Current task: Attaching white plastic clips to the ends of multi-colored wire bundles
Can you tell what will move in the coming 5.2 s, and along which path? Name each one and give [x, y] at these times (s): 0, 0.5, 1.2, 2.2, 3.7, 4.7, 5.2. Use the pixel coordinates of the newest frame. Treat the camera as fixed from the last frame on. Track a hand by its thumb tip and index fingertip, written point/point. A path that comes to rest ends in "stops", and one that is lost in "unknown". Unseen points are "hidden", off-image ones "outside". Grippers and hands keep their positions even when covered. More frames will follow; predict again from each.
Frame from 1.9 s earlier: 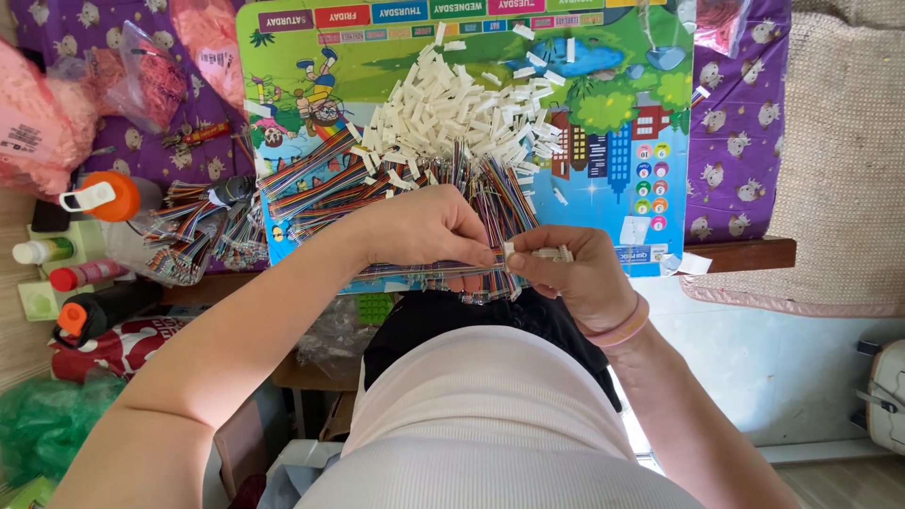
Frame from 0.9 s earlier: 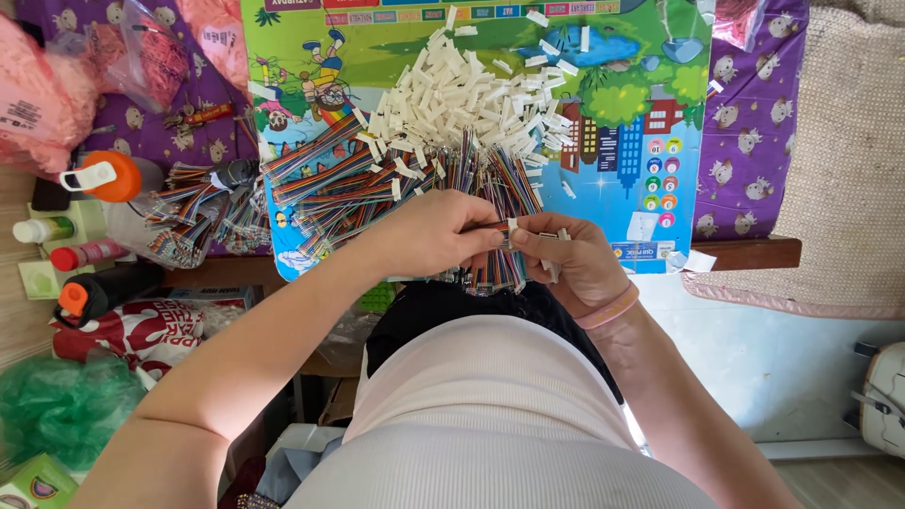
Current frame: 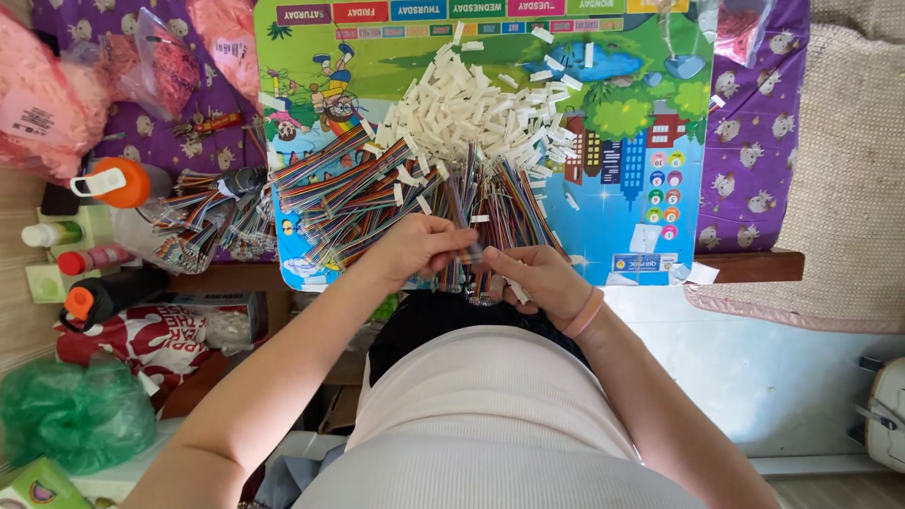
multi-colored wire bundle: [464, 219] [557, 175] [502, 186] [480, 273] [442, 273] [442, 260] [442, 259]
handful of white plastic clips: [518, 290] [603, 289] [560, 271] [570, 254] [574, 276] stops
left hand: [477, 233]/[452, 255] [484, 190]/[503, 204] [514, 185]/[529, 189] [535, 238]/[538, 241] [513, 272]/[512, 280] [509, 266]/[513, 271] [511, 267]/[514, 269]
right hand: [487, 250]/[478, 268] [579, 253]/[567, 267] [515, 266]/[519, 280] [539, 198]/[535, 217] [538, 259]/[528, 245] stops

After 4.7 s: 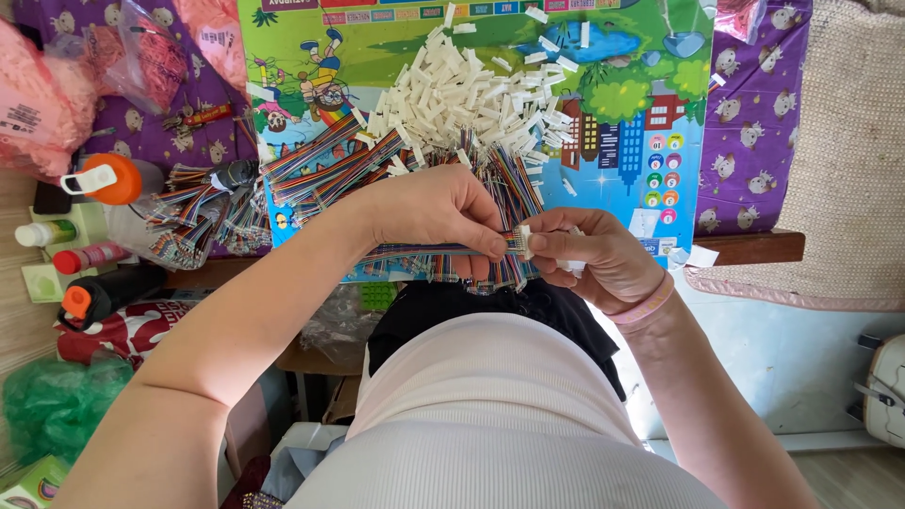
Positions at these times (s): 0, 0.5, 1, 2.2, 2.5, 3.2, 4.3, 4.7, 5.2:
multi-colored wire bundle: [436, 250] [435, 248] [436, 254] [442, 262] [443, 267] [423, 267] [434, 254] stops
handful of white plastic clips: [571, 260] [569, 262] [572, 249] [572, 234] [572, 248] [553, 233] [548, 231] [542, 230] [540, 238]
white plastic clip: [526, 238] [523, 233] [525, 236] [529, 231] [530, 228] [509, 228] [507, 216] [503, 212] [498, 220]
left hand: [503, 255]/[508, 260] [505, 255]/[509, 257] [504, 255]/[508, 260] [508, 249]/[508, 264] [512, 249]/[514, 262] [494, 245]/[501, 263] [487, 227]/[492, 251] [490, 221]/[489, 249] [480, 222]/[478, 238]
right hand: [534, 245]/[521, 231] [529, 243]/[517, 231] [529, 246]/[524, 236] [529, 241]/[529, 236] [532, 238]/[531, 233] [512, 239]/[510, 232] [509, 220]/[506, 217] [505, 218]/[501, 214] [502, 225]/[498, 220]

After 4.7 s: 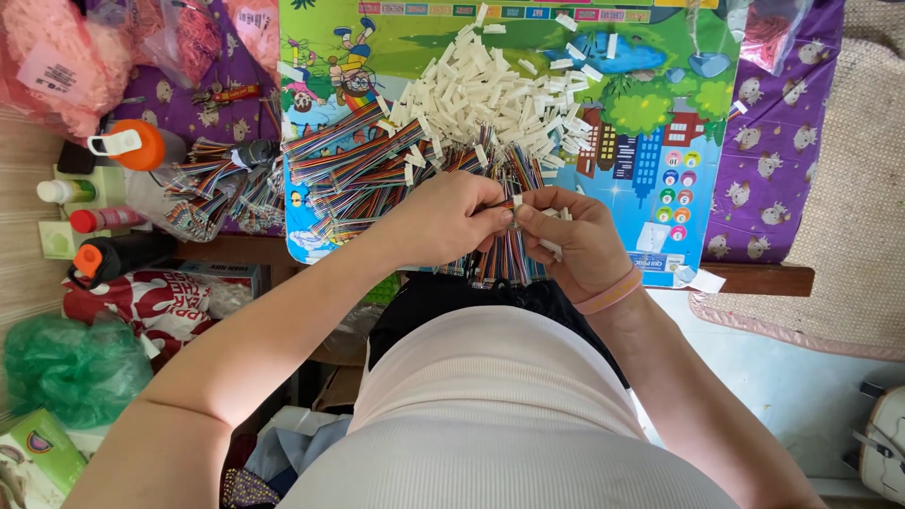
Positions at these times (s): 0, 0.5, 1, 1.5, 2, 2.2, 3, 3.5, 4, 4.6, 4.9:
multi-colored wire bundle: [445, 226] [443, 228] [356, 143] [364, 142] stops
multi-colored wire bundle: hidden hidden hidden [456, 217] [460, 218] [469, 211] [511, 182] [498, 224] [495, 249] stops
handful of white plastic clips: [554, 226] [551, 233] [568, 222] [538, 245] [524, 259] [515, 274] [567, 266] [594, 266] [587, 232] [579, 239] [574, 238]
left hand: [505, 210]/[501, 238] [494, 210]/[490, 227] [417, 166]/[412, 163] [462, 261]/[437, 258] [455, 270]/[441, 261] [482, 267]/[463, 261] [528, 167]/[544, 174] [543, 158]/[550, 165] [548, 210]/[553, 212] [541, 214]/[541, 218] [536, 208]/[547, 215]
right hand: [519, 210]/[515, 207] [515, 217]/[511, 213] [563, 170]/[540, 187] [515, 207]/[505, 217] [496, 231]/[491, 240] [480, 235]/[468, 268] [524, 276]/[519, 281] [562, 229]/[545, 242] [557, 176]/[549, 192] [555, 180]/[545, 192] [555, 185]/[545, 194]

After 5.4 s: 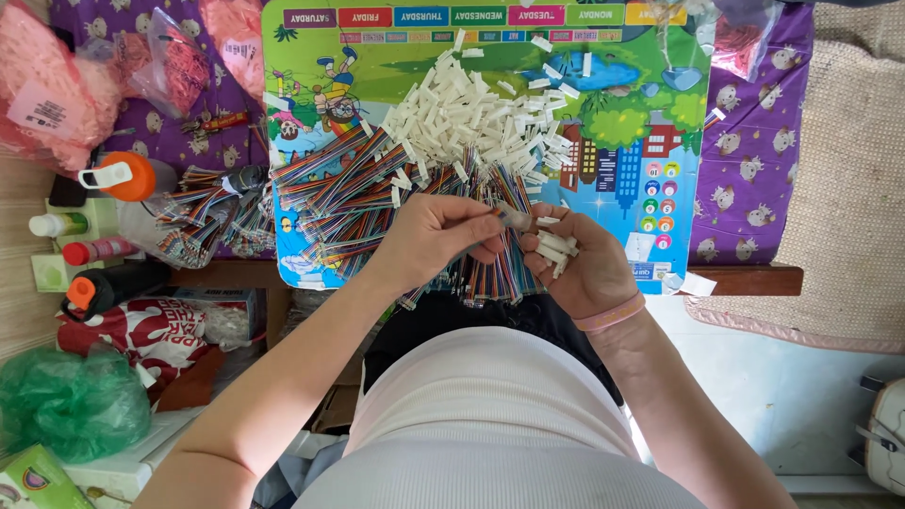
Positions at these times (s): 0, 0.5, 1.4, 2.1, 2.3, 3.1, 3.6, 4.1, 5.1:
multi-colored wire bundle: [452, 257] [461, 276] [435, 280] [436, 277] [440, 279] [434, 282] [434, 271] [442, 264] [446, 254]
handful of white plastic clips: [554, 247] [559, 270] [570, 287] [569, 275] [570, 274] [557, 264] [557, 259] [559, 250] [548, 259]
white plastic clip: hidden [526, 241] [521, 259] [518, 253] [523, 250] [511, 260] [512, 251] [517, 241] [508, 231]
left hand: [500, 224]/[508, 228] [507, 256]/[518, 255] [504, 273]/[508, 275] [499, 271]/[503, 276] [506, 271]/[510, 281] [493, 269]/[498, 291] [500, 263]/[502, 271] [492, 253]/[496, 270] [497, 242]/[486, 262]
right hand: [552, 229]/[530, 209] [536, 249]/[505, 224] [532, 264]/[514, 244] [526, 262]/[514, 245] [528, 258]/[520, 251] [516, 267]/[513, 260] [514, 259]/[513, 253] [518, 249]/[517, 246] [510, 236]/[510, 234]

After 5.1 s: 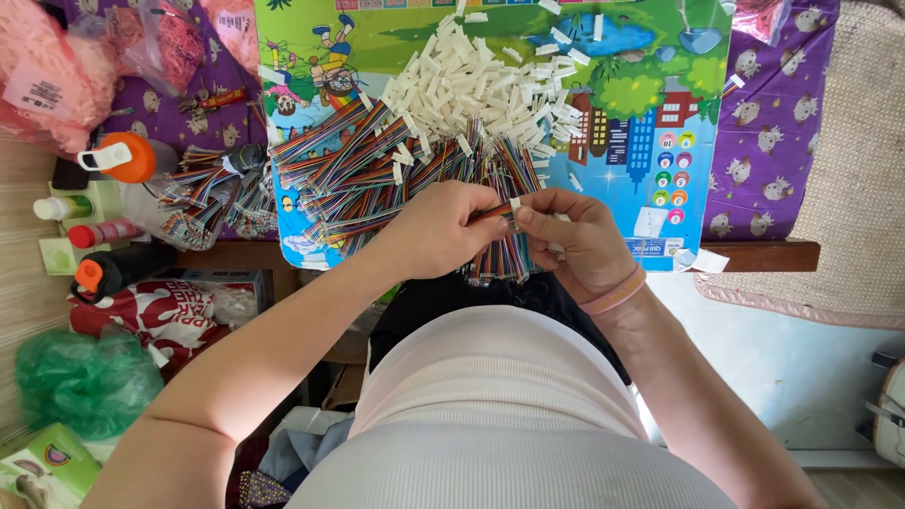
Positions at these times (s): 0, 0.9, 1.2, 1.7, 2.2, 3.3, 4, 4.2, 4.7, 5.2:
multi-colored wire bundle: [450, 230] [357, 148] stops
multi-colored wire bundle: hidden [473, 199] [557, 152] [531, 154] [516, 146] [492, 237] [489, 240] [489, 239] [485, 248] [483, 248]
handful of white plastic clips: [557, 235] [520, 269] [603, 270] [573, 269] hidden [576, 218] [578, 218] [576, 219] [573, 226] [571, 230]
white plastic clip: [515, 205] hidden hidden hidden [396, 104] stops
left hand: [503, 218]/[492, 239] [486, 220]/[468, 234] [448, 168]/[467, 185] [542, 229]/[555, 209] [535, 223]/[548, 212] [539, 194]/[540, 203] [539, 205]/[540, 204] [537, 205]/[537, 207] [540, 213]/[538, 217] [543, 204]/[542, 212]
right hand: [517, 211]/[517, 210] [479, 233]/[471, 251] [555, 236]/[569, 261] [536, 235]/[534, 244] [529, 240]/[519, 249] [545, 164]/[541, 176] [549, 164]/[546, 182] [546, 164]/[545, 187] [546, 172]/[540, 190] [551, 173]/[543, 191]

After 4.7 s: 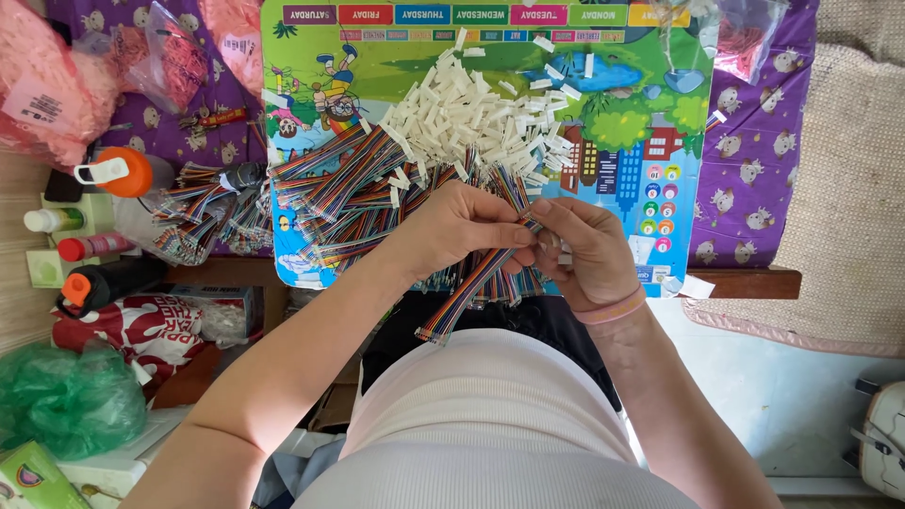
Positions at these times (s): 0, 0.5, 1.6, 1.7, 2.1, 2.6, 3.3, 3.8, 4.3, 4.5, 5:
multi-colored wire bundle: [478, 274] [476, 274] [457, 267] [458, 267] [459, 273] [453, 275] [442, 273] stops
handful of white plastic clips: [563, 254] [561, 258] [551, 250] [554, 256] [560, 273] [562, 284] [569, 286] [570, 288] [558, 264] stops
white plastic clip: hidden hidden [543, 227] [536, 229] [526, 240] [527, 249] [524, 258] [522, 258] [516, 250] [509, 255] [512, 257]
left hand: [532, 243]/[530, 246] [534, 234]/[534, 241] [518, 241]/[521, 253] [518, 245]/[522, 257] [517, 252]/[520, 261] [517, 258]/[522, 265] [510, 274]/[509, 281] [506, 270]/[511, 274] [505, 268]/[508, 273] [500, 270]/[504, 277] [503, 260]/[502, 274]
right hand: [537, 202]/[532, 219] [542, 203]/[535, 219] [546, 236]/[525, 214] [547, 234]/[521, 213] [540, 247]/[514, 225] [525, 262]/[517, 244] [532, 264]/[521, 248] [529, 265]/[520, 248] [519, 259]/[515, 250] [510, 264]/[509, 258] [518, 259]/[512, 255]

